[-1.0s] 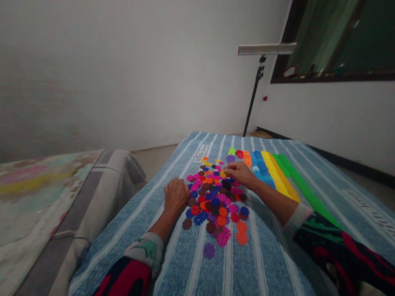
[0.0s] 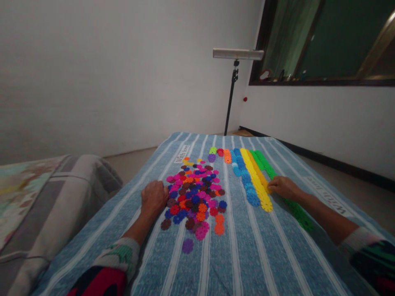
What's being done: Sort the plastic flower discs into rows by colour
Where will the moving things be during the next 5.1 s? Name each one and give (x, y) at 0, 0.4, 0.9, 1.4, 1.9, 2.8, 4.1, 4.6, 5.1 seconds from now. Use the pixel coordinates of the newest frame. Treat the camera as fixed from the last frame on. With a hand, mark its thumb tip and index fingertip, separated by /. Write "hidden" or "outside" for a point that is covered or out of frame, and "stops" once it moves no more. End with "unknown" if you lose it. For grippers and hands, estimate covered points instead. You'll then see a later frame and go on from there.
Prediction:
orange flower disc: hidden (188, 183) (188, 183) (188, 183) (183, 186) (187, 185) (225, 162) stops
right hand: (270, 188)/(270, 193) (267, 184)/(264, 188) (188, 188)/(187, 190) (186, 198)/(189, 201) (181, 189)/(184, 187) (188, 183)/(186, 187) (225, 161)/(223, 164) (188, 176)/(188, 180) (187, 174)/(185, 177)

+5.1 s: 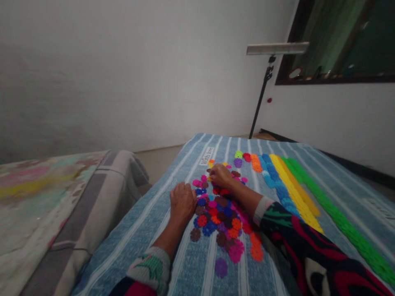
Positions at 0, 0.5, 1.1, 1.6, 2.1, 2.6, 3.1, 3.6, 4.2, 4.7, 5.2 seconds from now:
yellow flower disc: (210, 177) (291, 188) (318, 207) (318, 211) (317, 214) (317, 214) (317, 214) hidden hidden hidden hidden
yellow flower disc: (217, 168) (217, 168) (217, 168) (217, 168) (217, 168) (216, 169) (239, 171) (325, 203) (320, 209) (319, 213) (318, 217)
right hand: (214, 176)/(211, 179) (289, 187)/(286, 190) (316, 205)/(313, 210) (286, 191)/(281, 193) (226, 172)/(225, 176) (216, 170)/(218, 168) (237, 173)/(235, 175) (321, 202)/(317, 205) (317, 203)/(310, 206) (258, 181)/(253, 182) unknown

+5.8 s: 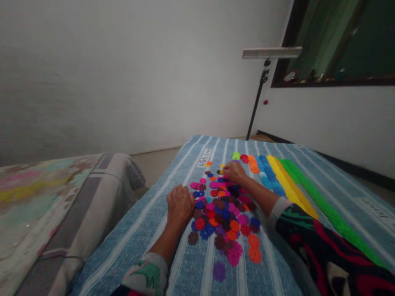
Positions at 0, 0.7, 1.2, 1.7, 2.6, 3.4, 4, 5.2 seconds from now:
yellow flower disc: (223, 171) (320, 210) (316, 218) (316, 218) (316, 218) hidden hidden hidden
yellow flower disc: (208, 168) (208, 168) (208, 168) (208, 168) (210, 168) (319, 207) (314, 214) (318, 222)
right hand: (225, 172)/(224, 176) (317, 208)/(312, 211) (304, 198)/(297, 199) (224, 173)/(224, 177) (210, 167)/(213, 168) (319, 204)/(313, 207) (316, 209)/(315, 216) (217, 168)/(216, 168)

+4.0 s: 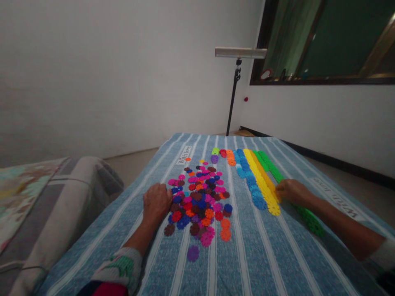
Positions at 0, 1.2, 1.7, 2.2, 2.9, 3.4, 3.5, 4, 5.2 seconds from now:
yellow flower disc: (202, 162) (200, 163) (254, 182) (278, 196) (278, 199) (282, 204) stops
right hand: (280, 193)/(280, 199) (196, 166)/(195, 166) (255, 180)/(252, 184) (282, 195)/(281, 202) (280, 196)/(280, 202) (236, 210)/(237, 216) (229, 212)/(232, 218) (226, 211)/(228, 217) (230, 210)/(230, 218)

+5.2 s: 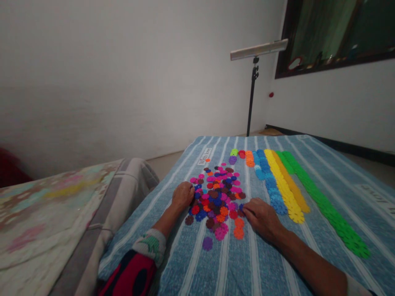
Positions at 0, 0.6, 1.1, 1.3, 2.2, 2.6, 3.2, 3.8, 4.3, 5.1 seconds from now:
left hand: (192, 188)/(193, 190) (200, 194)/(202, 194) (197, 196)/(203, 196) (196, 196)/(203, 196) (211, 202)/(215, 198) (203, 191)/(208, 191) (213, 193)/(216, 193) (219, 190)/(218, 193) (229, 192)/(231, 187) (224, 191)/(224, 192)

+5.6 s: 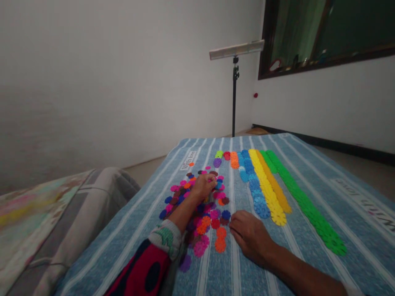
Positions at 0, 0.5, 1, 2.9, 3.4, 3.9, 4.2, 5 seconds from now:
light blue flower disc: (216, 178) (244, 173) (246, 181) stops
blue flower disc: hidden hidden hidden hidden hidden (193, 189) (194, 187) (249, 197)
left hand: (215, 184)/(215, 187) (241, 175)/(243, 179) (208, 182)/(212, 182) (200, 205)/(205, 204) (192, 198)/(198, 197) (194, 188)/(191, 190) (195, 188)/(192, 184) (255, 204)/(255, 204)
right hand: (233, 229)/(231, 234) (230, 229)/(228, 231) (233, 228)/(231, 233) (236, 232)/(234, 237) (236, 232)/(233, 237) (235, 230)/(234, 236) (234, 227)/(234, 234) (231, 241)/(231, 249)

